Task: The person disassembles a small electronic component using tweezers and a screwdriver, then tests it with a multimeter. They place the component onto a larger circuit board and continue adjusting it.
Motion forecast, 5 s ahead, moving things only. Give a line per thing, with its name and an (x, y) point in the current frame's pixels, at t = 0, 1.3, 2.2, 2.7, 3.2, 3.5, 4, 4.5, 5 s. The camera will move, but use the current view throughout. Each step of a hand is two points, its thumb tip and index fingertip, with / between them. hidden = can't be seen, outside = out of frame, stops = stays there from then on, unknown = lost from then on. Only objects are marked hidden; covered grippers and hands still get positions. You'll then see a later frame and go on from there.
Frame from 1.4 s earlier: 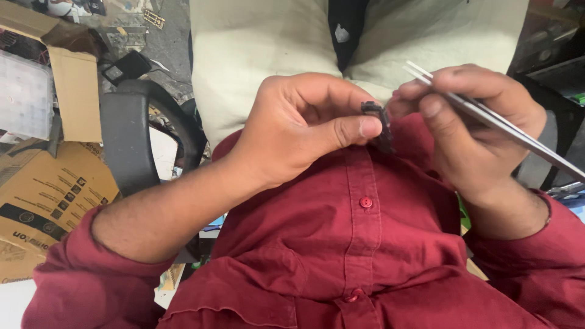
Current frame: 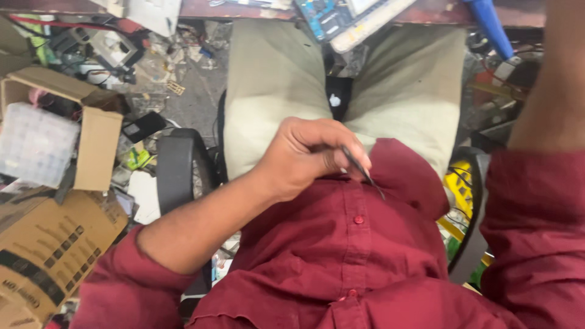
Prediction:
black plastic phone component: (362, 171) (361, 148) (357, 145) (349, 139) (345, 147) (344, 147) (343, 142) (342, 129) (344, 124)
blue-handled cutters: (487, 20) (386, 157) (378, 158) (371, 153) (367, 157) (365, 155) (362, 145) (363, 138) (359, 137)
left hand: (345, 157)/(353, 155) (351, 157)/(345, 144) (354, 151)/(350, 138) (353, 141)/(346, 135) (344, 140)/(340, 141) (340, 134)/(341, 134) (340, 124)/(342, 124) (345, 126)/(341, 122) (334, 111)/(341, 110)
right hand: (486, 34)/(508, 13) (381, 164)/(378, 128) (377, 168)/(367, 131) (366, 162)/(362, 125) (363, 166)/(358, 133) (363, 163)/(356, 132) (364, 154)/(353, 125) (361, 149)/(354, 114) (353, 144)/(354, 107)

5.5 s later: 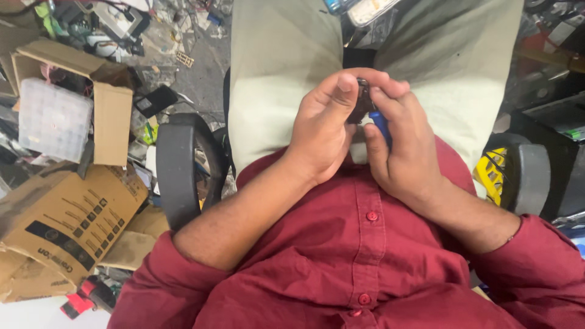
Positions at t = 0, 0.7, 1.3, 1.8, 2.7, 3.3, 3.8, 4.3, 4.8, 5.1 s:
black plastic phone component: (360, 101) (354, 104) (355, 100) (345, 96) (356, 100) (355, 100) (350, 103) (347, 104) (356, 101) (359, 101)
blue-handled cutters: (378, 119) (377, 127) (385, 122) (383, 116) (370, 119) (371, 119) (366, 124) (364, 121) (372, 112) (372, 111)
left hand: (344, 78)/(380, 85) (339, 80)/(373, 93) (340, 75)/(378, 87) (327, 70)/(366, 71) (342, 86)/(370, 75) (342, 84)/(368, 87) (338, 81)/(354, 90) (335, 74)/(357, 87) (353, 78)/(359, 83) (351, 80)/(362, 85)
right hand: (369, 126)/(376, 90) (371, 133)/(372, 105) (383, 136)/(383, 102) (376, 121)/(377, 87) (363, 124)/(372, 93) (364, 126)/(371, 98) (359, 131)/(366, 104) (365, 131)/(366, 106) (369, 120)/(371, 93) (370, 121)/(372, 95)

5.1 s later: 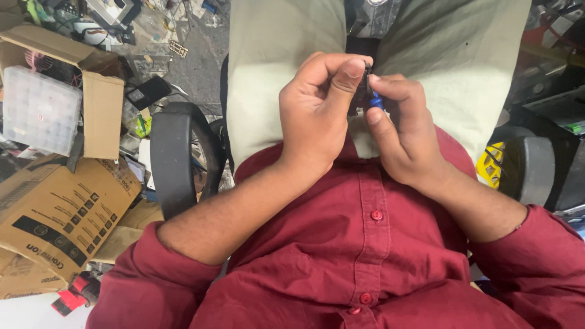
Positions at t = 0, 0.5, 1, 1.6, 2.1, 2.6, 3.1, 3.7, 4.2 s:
black plastic phone component: (362, 89) (356, 88) (355, 89) (367, 89) (364, 90) (370, 94) (360, 98) (349, 101) (360, 81)
blue-handled cutters: (375, 101) (371, 102) (371, 103) (382, 99) (380, 103) (388, 103) (385, 106) (397, 107) (392, 90)
left hand: (354, 66)/(365, 72) (348, 55)/(366, 68) (347, 52)/(369, 71) (361, 67)/(368, 67) (357, 66)/(367, 70) (364, 66)/(364, 88) (362, 50)/(364, 88) (364, 57)/(353, 99) (363, 42)/(358, 82)
right hand: (372, 111)/(375, 83) (374, 112)/(372, 86) (378, 114)/(371, 87) (377, 104)/(384, 75) (375, 105)/(382, 79) (379, 106)/(386, 80) (380, 112)/(386, 85) (390, 114)/(386, 88) (388, 99)/(390, 70)

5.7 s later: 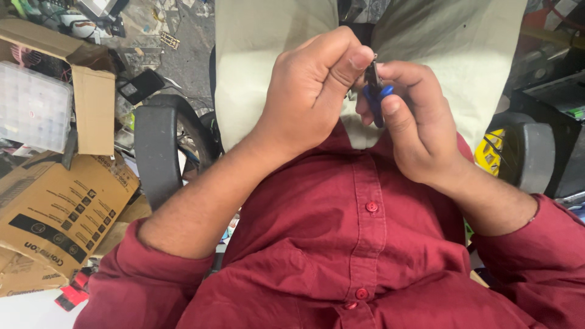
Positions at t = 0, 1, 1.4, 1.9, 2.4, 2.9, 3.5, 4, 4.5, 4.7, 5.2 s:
black plastic phone component: (366, 71) (347, 86) (379, 72) (392, 76) (386, 77) (378, 83) (394, 99) (391, 154) (387, 154) (382, 125) (362, 82)
blue-handled cutters: (378, 93) (407, 87) (507, 84) (466, 103) (451, 96) (429, 86) (471, 127) (483, 161) (472, 168) (508, 143) hidden
left hand: (366, 52)/(350, 75) (334, 56)/(348, 88) (372, 76)/(379, 65) (381, 100)/(390, 67) (375, 102)/(382, 67) (370, 108)/(372, 82) (378, 115)/(392, 92) (370, 145)/(404, 136) (373, 149)/(406, 130) (384, 136)/(386, 112) (348, 65)/(365, 61)
right hand: (388, 101)/(381, 77) (384, 98)/(385, 68) (419, 77)/(456, 59) (390, 86)/(431, 79) (381, 91)/(433, 75) (378, 92)/(416, 70) (392, 117)/(455, 95) (400, 161)/(468, 159) (402, 156)/(448, 163) (405, 135)/(449, 112) outside

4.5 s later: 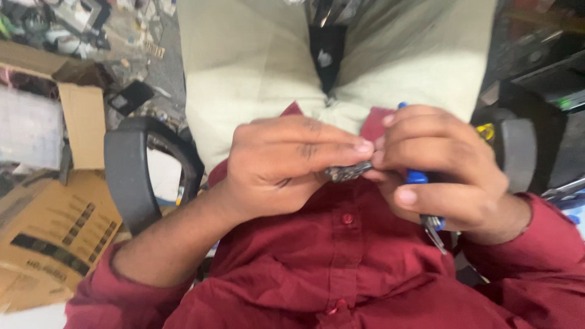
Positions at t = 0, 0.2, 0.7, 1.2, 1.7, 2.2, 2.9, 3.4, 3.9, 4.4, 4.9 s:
black plastic phone component: (348, 171) (341, 142) (326, 94) (319, 120) (317, 152) (330, 132) (318, 100) (332, 118) (343, 125) (340, 120) (341, 119)
blue-handled cutters: (420, 190) (443, 170) hidden outside outside outside outside outside outside outside hidden
flat metal pry tool: hidden hidden hidden hidden hidden hidden (430, 96) (350, 125) (349, 133) (343, 132) (350, 125)
left hand: (337, 165)/(361, 148) (345, 152)/(344, 129) (309, 79)/(329, 72) (294, 95)/(328, 93) (295, 127)/(332, 126) (313, 115)/(350, 102) (302, 107)/(324, 84) (323, 135)/(323, 109) (300, 138)/(332, 114) (305, 126)/(335, 105) (306, 131)/(337, 101)
right hand: (367, 169)/(401, 182) (366, 150)/(399, 130) outside outside outside unknown

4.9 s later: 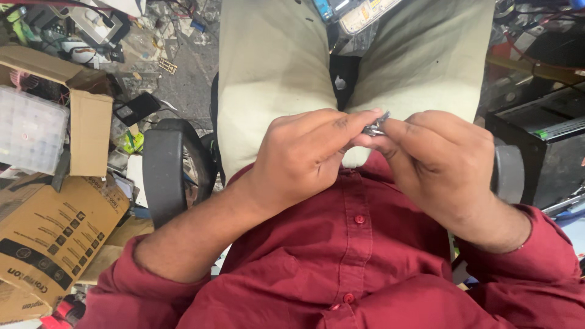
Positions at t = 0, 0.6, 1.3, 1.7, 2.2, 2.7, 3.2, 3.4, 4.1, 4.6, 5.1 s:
black plastic phone component: (375, 125) (371, 125) (376, 126) (375, 124) (375, 125) (376, 123) (369, 111) (368, 106) (326, 74) (336, 122) (335, 171)
flat metal pry tool: (378, 133) (374, 134) (381, 134) (382, 132) (383, 133) (377, 130) hidden hidden hidden (407, 165) (401, 171)
small rectangular phone speaker: hidden hidden hidden hidden hidden hidden hidden hidden (373, 119) (397, 160) (386, 166)
left hand: (338, 136)/(376, 108) (333, 135)/(377, 106) (349, 134)/(372, 111) (345, 139)/(373, 110) (347, 136)/(369, 112) (346, 136)/(377, 107) (346, 136)/(367, 99) (343, 132)/(362, 98) (314, 108)/(323, 63) (361, 158)/(356, 131) (381, 186)/(378, 156)
right hand: (370, 138)/(383, 127) (383, 129)/(385, 121) (374, 135)/(384, 122) (377, 132)/(386, 122) (378, 131)/(386, 121) (366, 135)/(384, 129) (369, 126)/(375, 127) (371, 123)/(373, 131) (376, 124)/(378, 136) (405, 147)/(403, 126) (405, 145)/(405, 130)

